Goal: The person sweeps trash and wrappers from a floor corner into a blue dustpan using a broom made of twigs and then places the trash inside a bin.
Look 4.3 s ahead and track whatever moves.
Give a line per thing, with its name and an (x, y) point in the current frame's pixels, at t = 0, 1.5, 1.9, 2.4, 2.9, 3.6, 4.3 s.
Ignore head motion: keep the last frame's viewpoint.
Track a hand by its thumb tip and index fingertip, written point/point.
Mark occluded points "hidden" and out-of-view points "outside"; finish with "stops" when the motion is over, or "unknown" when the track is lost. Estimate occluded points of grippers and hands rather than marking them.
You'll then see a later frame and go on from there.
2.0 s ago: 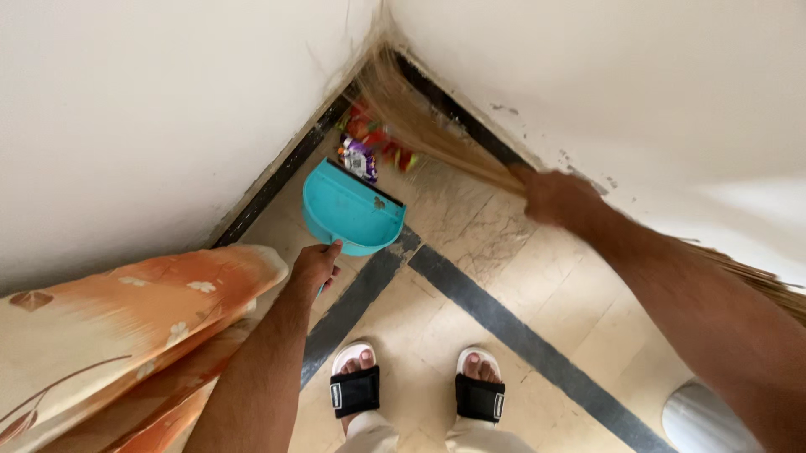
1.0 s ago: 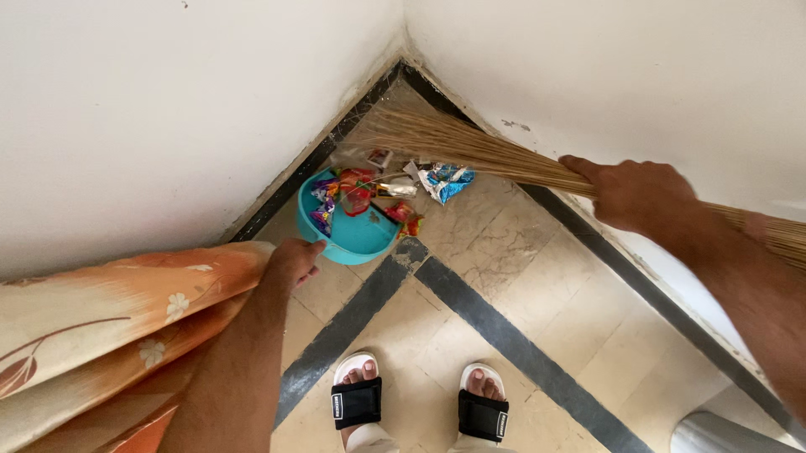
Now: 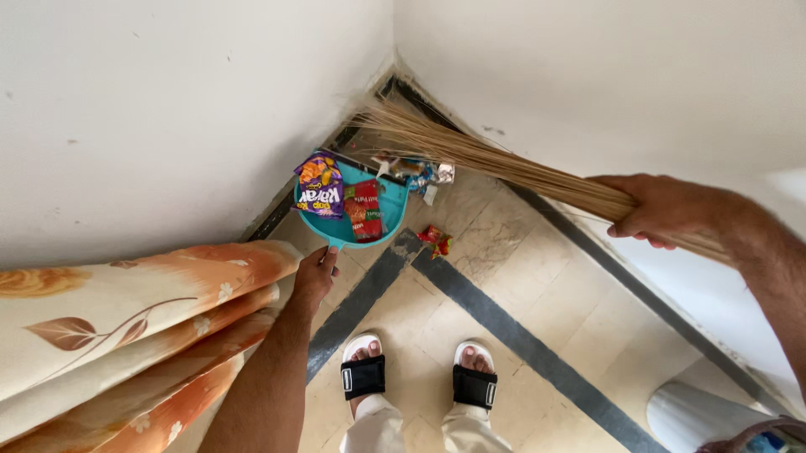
blue plastic dustpan: (351, 205) (333, 186) (340, 173) (351, 158) (389, 168) (612, 310) (752, 434)
twig broom: (567, 189) (636, 220) (707, 179) (727, 226) (760, 263) outside outside
purple snack wrapper: (320, 185) (285, 156) (287, 150) (301, 136) (342, 121) (579, 246) (739, 396)
large red snack packet: (364, 209) (339, 196) (348, 187) (357, 176) (383, 180) (559, 295) (693, 426)
blue and silver wrapper: (422, 175) (347, 134) (394, 91) hidden hidden (383, 158) (383, 158)
long yellow-orange wrapper: (401, 165) (321, 100) (410, 47) hidden hidden (390, 117) (390, 117)
left hand: (336, 248)/(339, 250) (320, 239)/(328, 241) (319, 249)/(328, 243) (318, 240)/(329, 233) (338, 242)/(348, 235) (548, 368)/(537, 358) outside/(672, 438)
right hand: (606, 237)/(590, 187) (752, 296)/(708, 229) (805, 281)/(777, 207) (708, 252)/(677, 183) (746, 285)/(737, 228) outside outside

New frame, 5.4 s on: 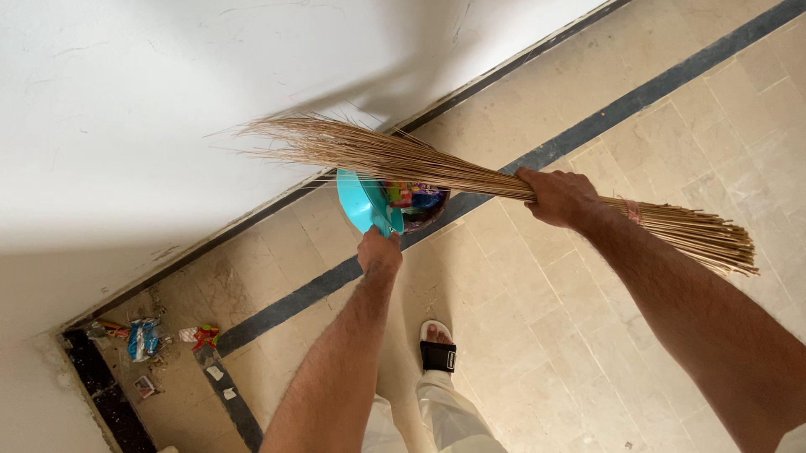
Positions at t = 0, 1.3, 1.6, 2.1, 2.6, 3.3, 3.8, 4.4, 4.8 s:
blue plastic dustpan: (366, 204) outside outside outside outside outside outside (193, 422) (232, 388)
twig broom: (516, 187) (159, 383) (136, 424) outside outside outside outside (78, 309) (130, 280)
left hand: (395, 234)/(383, 236) outside outside outside outside outside outside (221, 438)/(235, 433) (253, 410)/(263, 406)
right hand: (528, 200)/(520, 185) (236, 364)/(179, 338) (210, 422)/(166, 390) outside/(72, 426) outside outside outside (102, 294)/(71, 293) (148, 274)/(118, 272)

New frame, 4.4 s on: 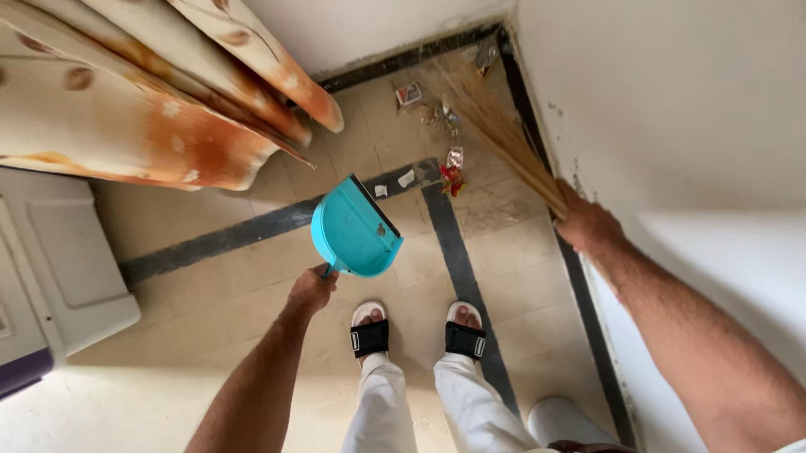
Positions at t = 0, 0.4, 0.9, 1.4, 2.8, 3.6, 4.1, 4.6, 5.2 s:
blue plastic dustpan: (355, 230) (366, 230) (380, 211) (400, 203) (388, 186) (383, 184) (397, 187) (402, 189) (385, 190)
twig broom: (542, 182) (538, 199) (525, 203) (543, 216) (537, 193) (563, 214) (564, 224) (541, 232) (524, 196)
blue and silver wrapper: hidden hidden (447, 144) (409, 174) (395, 190) (387, 176) (401, 181) (401, 187) (380, 191)
long yellow-orange wrapper: (485, 59) (457, 91) (432, 120) (413, 141) hidden hidden hidden hidden hidden
small matchbox: (407, 93) (407, 93) (407, 93) (393, 114) hidden (390, 141) (405, 141) (392, 140) (390, 142)
left hand: (335, 271)/(333, 275) (340, 257)/(339, 259) (347, 228)/(349, 232) (371, 210)/(368, 216) (358, 199)/(357, 198) (353, 195)/(354, 194) (369, 196)/(368, 197) (376, 198)/(375, 198) (358, 203)/(358, 201)
right hand: (558, 225)/(563, 178) (542, 225)/(551, 187) (527, 220)/(535, 189) (529, 224)/(531, 196) (511, 194)/(496, 169) (525, 211)/(514, 186) (555, 225)/(547, 199) (542, 247)/(533, 216) (512, 202)/(499, 181)

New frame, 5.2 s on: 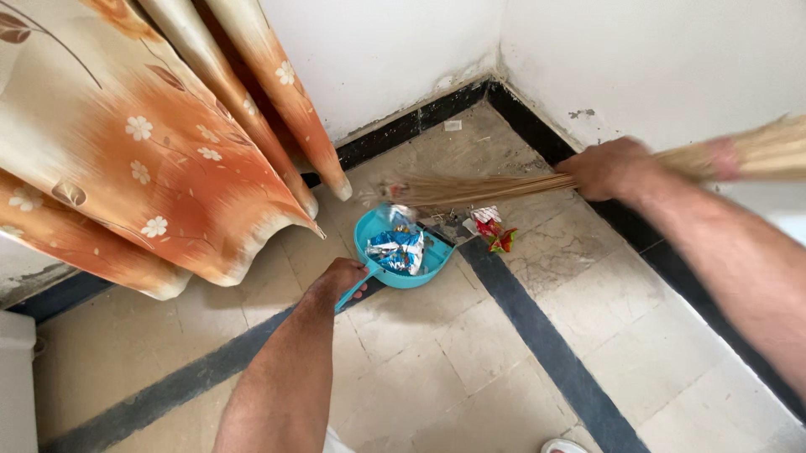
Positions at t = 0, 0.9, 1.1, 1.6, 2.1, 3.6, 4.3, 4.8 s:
blue plastic dustpan: (402, 248) (418, 244) (428, 244) (428, 257) (428, 257) (431, 254) (420, 253) (418, 246)
twig broom: (604, 174) (656, 196) (664, 188) (597, 232) (576, 235) (614, 248) (601, 288) (623, 255)
blue and silver wrapper: (395, 249) (410, 249) (418, 249) (408, 248) (408, 248) (425, 257) (417, 257) (412, 259)
small red and yellow-green wrapper: (496, 235) (496, 235) (496, 235) (496, 235) (496, 235) (443, 240) (430, 235) (401, 232)
small silver foil wrapper: (485, 215) (485, 215) (485, 215) (485, 215) (485, 215) (422, 215) hidden hidden
left hand: (368, 271)/(368, 273) (381, 266)/(380, 267) (395, 263)/(387, 244) (481, 219)/(488, 197) (497, 234)/(499, 182) (401, 274)/(395, 274) (396, 276)/(391, 279) (394, 270)/(391, 271)
right hand: (591, 186)/(558, 172) (652, 201)/(632, 189) (672, 202)/(638, 173) (597, 245)/(563, 211) (533, 228)/(519, 186) (580, 246)/(555, 201) (540, 278)/(504, 248) (578, 250)/(535, 221)

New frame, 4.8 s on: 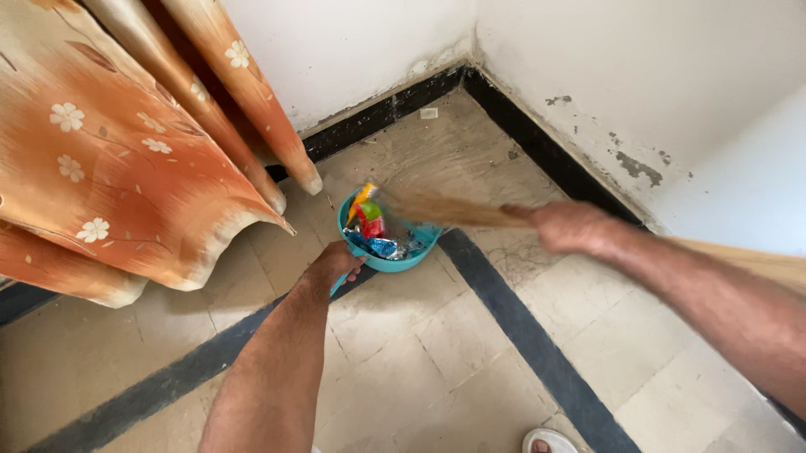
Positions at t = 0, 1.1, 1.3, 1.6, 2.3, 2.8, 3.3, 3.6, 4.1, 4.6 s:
blue plastic dustpan: (389, 233) (416, 140) (454, 97) (567, 76) outside outside outside outside outside outside
twig broom: (592, 237) (610, 129) (732, 128) outside hidden hidden hidden hidden hidden hidden
blue and silver wrapper: (383, 247) (385, 169) (408, 134) (479, 109) outside outside outside outside outside outside
small red and yellow-green wrapper: (370, 219) (427, 135) (472, 92) (603, 68) outside hidden outside outside hidden hidden
small silver foil wrapper: hidden (392, 128) (423, 54) outside hidden hidden outside hidden hidden hidden
long yellow-orange wrapper: (361, 201) (379, 76) (417, 9) outside outside outside outside outside hidden hidden
left hand: (364, 258)/(362, 260) (365, 193)/(356, 167) (381, 162)/(366, 134) (419, 169)/(400, 102) outside outside outside outside outside outside
right hand: (547, 233)/(505, 205) (610, 144)/(613, 97) (713, 140)/(716, 100) outside unknown

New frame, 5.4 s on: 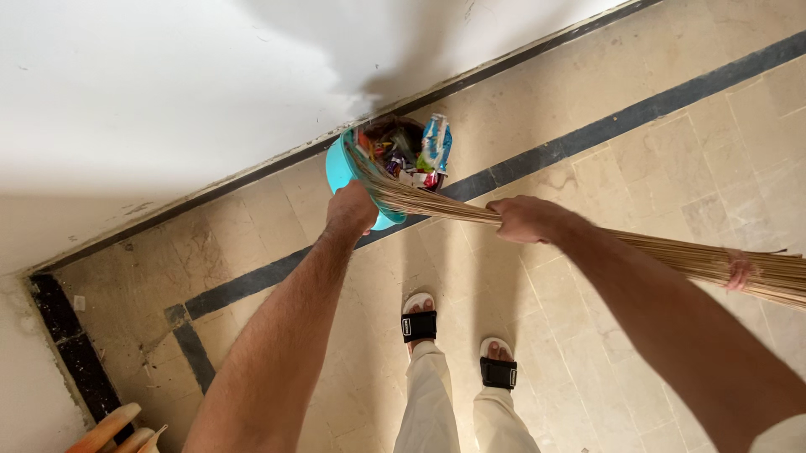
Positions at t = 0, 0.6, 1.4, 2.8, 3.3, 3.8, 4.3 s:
blue plastic dustpan: (359, 182) (340, 186) (307, 207) outside outside hidden hidden
twig broom: (579, 235) (578, 247) (582, 242) (644, 189) (545, 255) (552, 255) (472, 213)
blue and silver wrapper: (436, 143) (418, 182) stops
left hand: (363, 211)/(360, 205) (351, 217)/(341, 215) (318, 242)/(302, 221) outside outside outside outside
right hand: (507, 229)/(491, 214) (507, 242)/(489, 230) (505, 227)/(495, 217) (619, 231)/(634, 228) (508, 297)/(527, 293) (498, 322)/(518, 315) (451, 293)/(481, 295)

